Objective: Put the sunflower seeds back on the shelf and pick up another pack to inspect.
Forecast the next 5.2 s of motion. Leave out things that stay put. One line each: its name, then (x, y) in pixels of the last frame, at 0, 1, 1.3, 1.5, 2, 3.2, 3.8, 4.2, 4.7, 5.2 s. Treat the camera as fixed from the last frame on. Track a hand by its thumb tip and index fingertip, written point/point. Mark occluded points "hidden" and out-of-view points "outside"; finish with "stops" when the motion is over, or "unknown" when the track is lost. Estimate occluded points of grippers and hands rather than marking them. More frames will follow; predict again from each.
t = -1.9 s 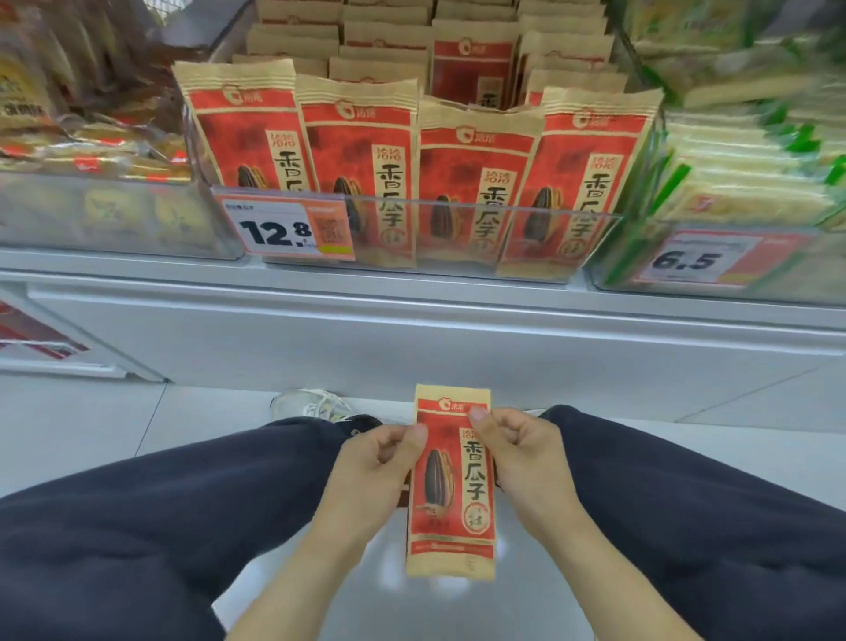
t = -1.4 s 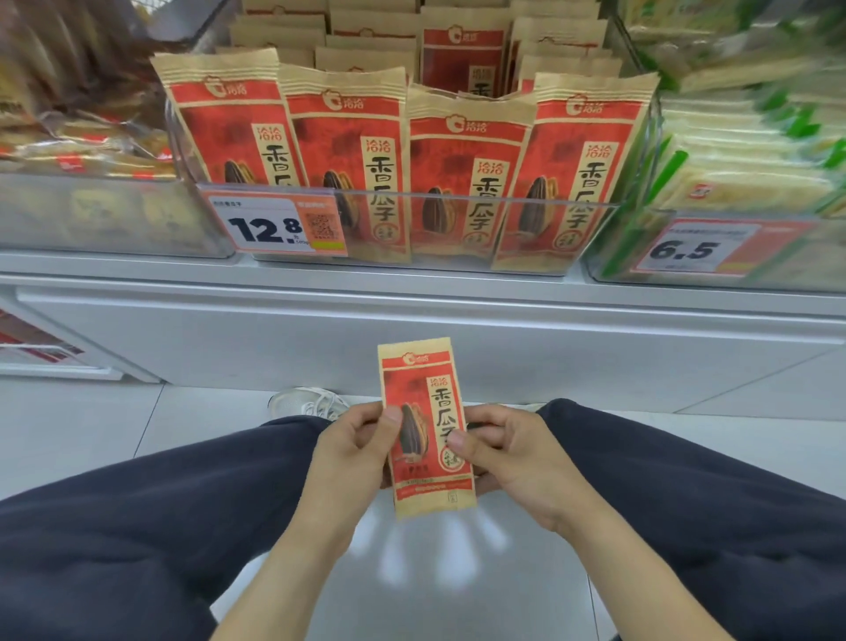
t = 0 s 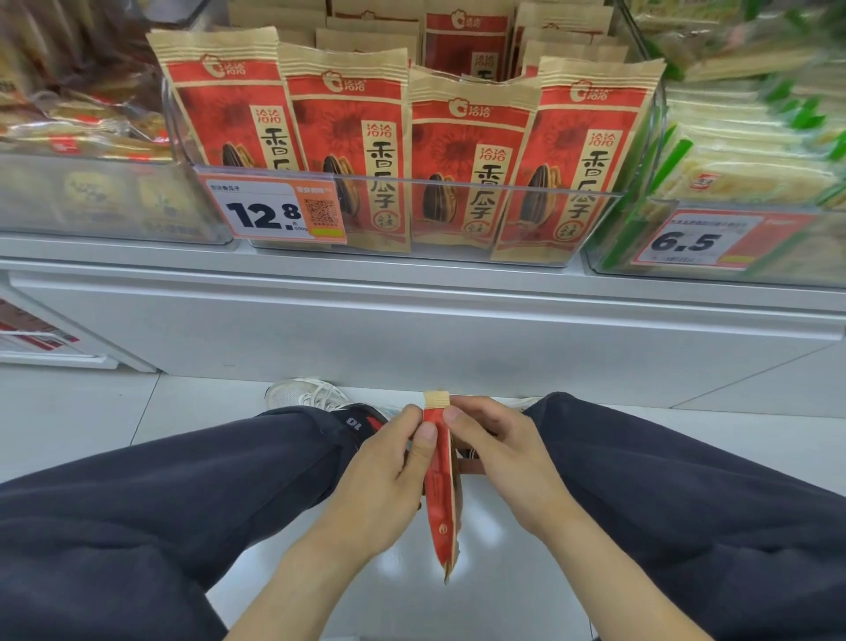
red and tan sunflower seed pack: (440, 482) (462, 407) (458, 401) (445, 401) (443, 397) (421, 471) (426, 461) (409, 422) (439, 385) (424, 418)
left hand: (436, 417)/(431, 449) (449, 443)/(439, 444) (454, 459)/(441, 477) (427, 446)/(429, 464) (431, 447)/(432, 463) (431, 407)/(411, 369) (399, 392)/(410, 376) (406, 391)/(380, 370) (454, 452)/(457, 399) (427, 405)/(434, 397)
right hand: (447, 408)/(435, 398) (455, 414)/(470, 390) (454, 414)/(468, 404) (441, 448)/(452, 398) (446, 452)/(446, 389) (424, 443)/(422, 436) (428, 431)/(424, 422) (430, 465)/(418, 421) (453, 422)/(449, 396) (427, 484)/(441, 392)

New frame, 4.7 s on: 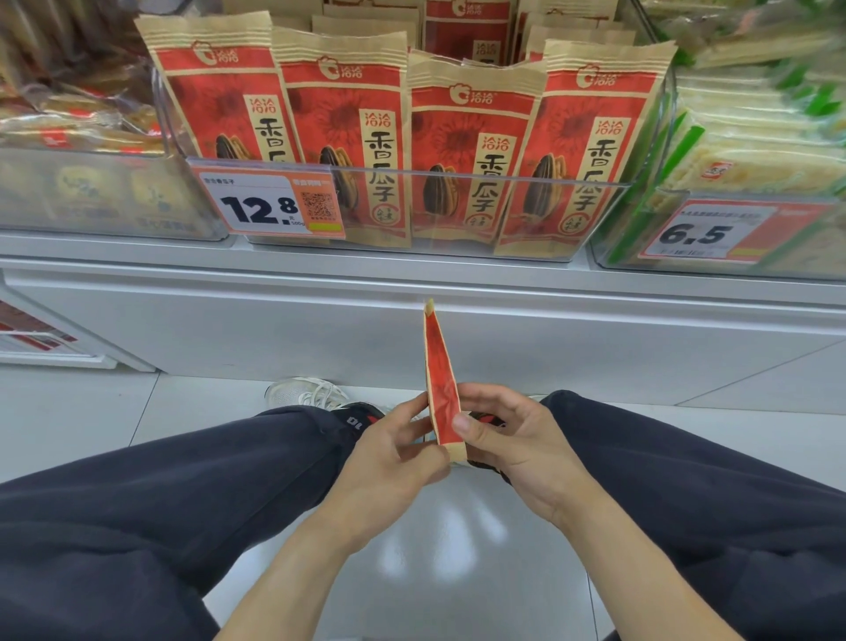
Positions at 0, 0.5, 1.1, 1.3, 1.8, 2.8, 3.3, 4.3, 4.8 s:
red and tan sunflower seed pack: (442, 383) (426, 417) (427, 458) (420, 475) (432, 472) (456, 452) (450, 447) (456, 424) (532, 311)
left hand: (457, 452)/(460, 398) (429, 404)/(436, 396) (396, 405)/(420, 407) (392, 411)/(400, 380) (439, 420)/(411, 375) (462, 490)/(444, 390) (449, 504)/(435, 389) (467, 471)/(460, 435) (512, 345)/(509, 278)
right hand: (456, 421)/(452, 394) (429, 484)/(444, 391) (453, 414)/(452, 417) (449, 419)/(453, 442) (456, 412)/(441, 430) (475, 403)/(468, 394) (452, 477)/(460, 375) (466, 429)/(484, 354) (552, 345)/(533, 300)

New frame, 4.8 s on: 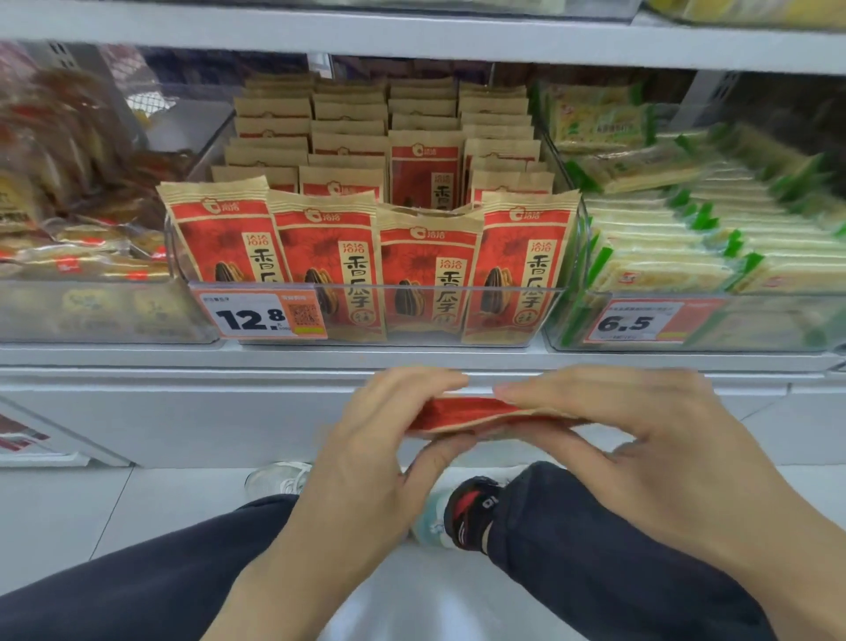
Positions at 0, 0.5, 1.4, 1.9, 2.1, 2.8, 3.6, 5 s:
red and tan sunflower seed pack: (482, 415) (505, 92) (414, 194) (427, 206) stops
red and tan sunflower seed pack: (424, 172) (424, 172) (424, 172) (424, 172) (418, 166) (442, 77) (437, 598) (421, 507)
left hand: (475, 436)/(468, 378) (402, 220)/(400, 230) (430, 232)/(387, 140) (439, 231)/(418, 196) (437, 232)/(418, 188) (385, 22)/outside (395, 496)/(423, 532) (387, 494)/(399, 501)
right hand: (507, 437)/(488, 398) (602, 210)/(592, 177) (435, 190)/(416, 196) (454, 165)/(448, 125) (456, 166)/(439, 153) outside (466, 491)/(464, 539) (467, 580)/(447, 485)

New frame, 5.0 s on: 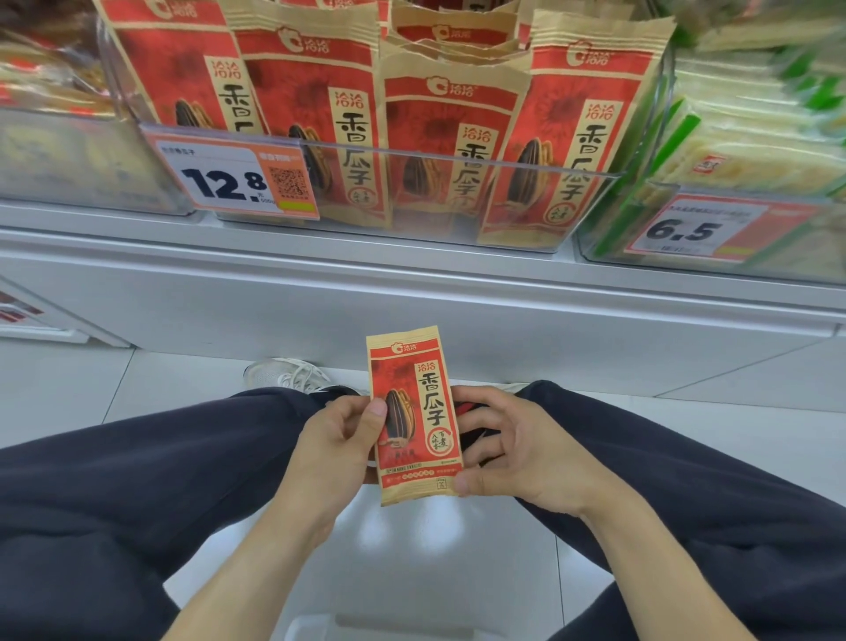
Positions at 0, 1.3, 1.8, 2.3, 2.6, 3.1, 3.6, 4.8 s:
red and tan sunflower seed pack: (414, 415) (441, 480) (430, 477) (461, 408) (451, 401) (451, 391) (426, 418) (424, 459)
left hand: (379, 399)/(391, 407) (422, 410)/(428, 427) (400, 406)/(413, 425) (446, 450)/(436, 449) (425, 442)/(423, 463) (420, 433)/(427, 451) (431, 416)/(421, 419) (436, 412)/(428, 363)
right hand: (454, 487)/(443, 397) (434, 430)/(428, 404) (418, 484)/(415, 411) (456, 414)/(465, 392) (436, 452)/(459, 387) (448, 455)/(459, 376) (419, 478)/(438, 381) (451, 401)/(430, 410)

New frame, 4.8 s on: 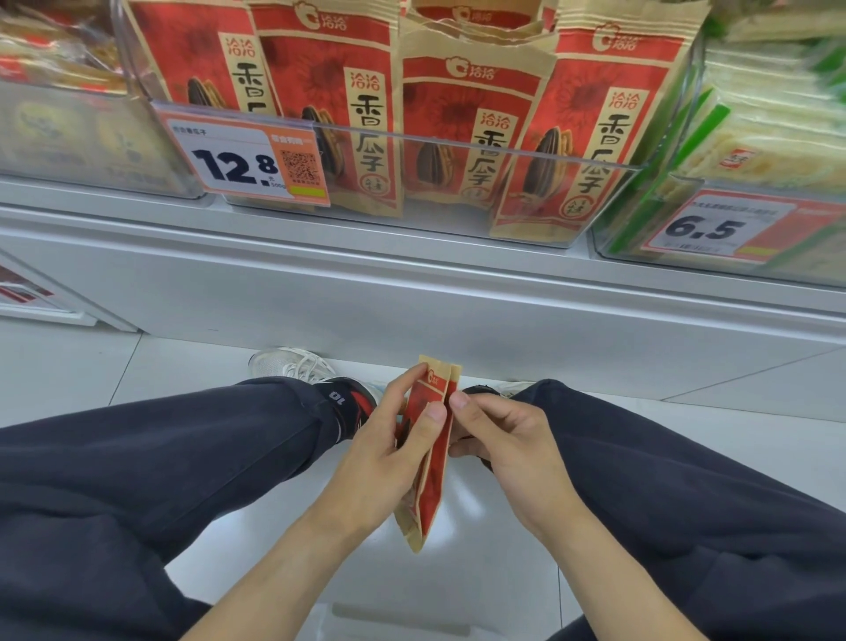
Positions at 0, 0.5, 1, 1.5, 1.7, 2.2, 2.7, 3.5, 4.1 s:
red and tan sunflower seed pack: (428, 452) (429, 459) (377, 402) (434, 357) (433, 356) (429, 362) (428, 389) (430, 449) (435, 473)
left hand: (442, 405)/(435, 356) (424, 395)/(447, 382) (343, 358)/(379, 364) (448, 416)/(438, 356) (455, 421)/(439, 353) (437, 423)/(454, 377) (420, 397)/(430, 387) (438, 412)/(421, 358) (427, 406)/(438, 379)
right hand: (457, 395)/(435, 403) (452, 401)/(434, 406) (402, 459)/(404, 415) (449, 407)/(446, 376) (455, 407)/(447, 378) (458, 411)/(445, 402) (415, 474)/(462, 402) (447, 413)/(455, 428) (440, 409)/(447, 430)

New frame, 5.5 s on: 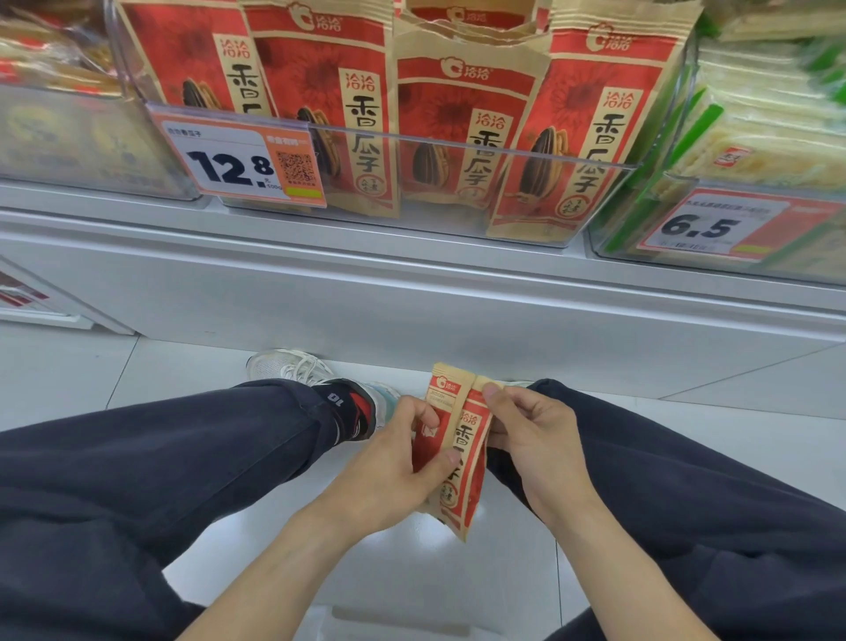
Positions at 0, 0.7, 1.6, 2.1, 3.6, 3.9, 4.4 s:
red and tan sunflower seed pack: (452, 448) (444, 399) (440, 394) (424, 395) outside outside outside
left hand: (456, 444)/(436, 428) (452, 446)/(425, 390) (437, 461)/(427, 378) (461, 443)/(450, 391) outside outside/(447, 8) outside/(450, 44)
right hand: (488, 387)/(467, 404) (452, 412)/(441, 396) (446, 418)/(439, 397) (453, 405)/(430, 401) outside outside outside

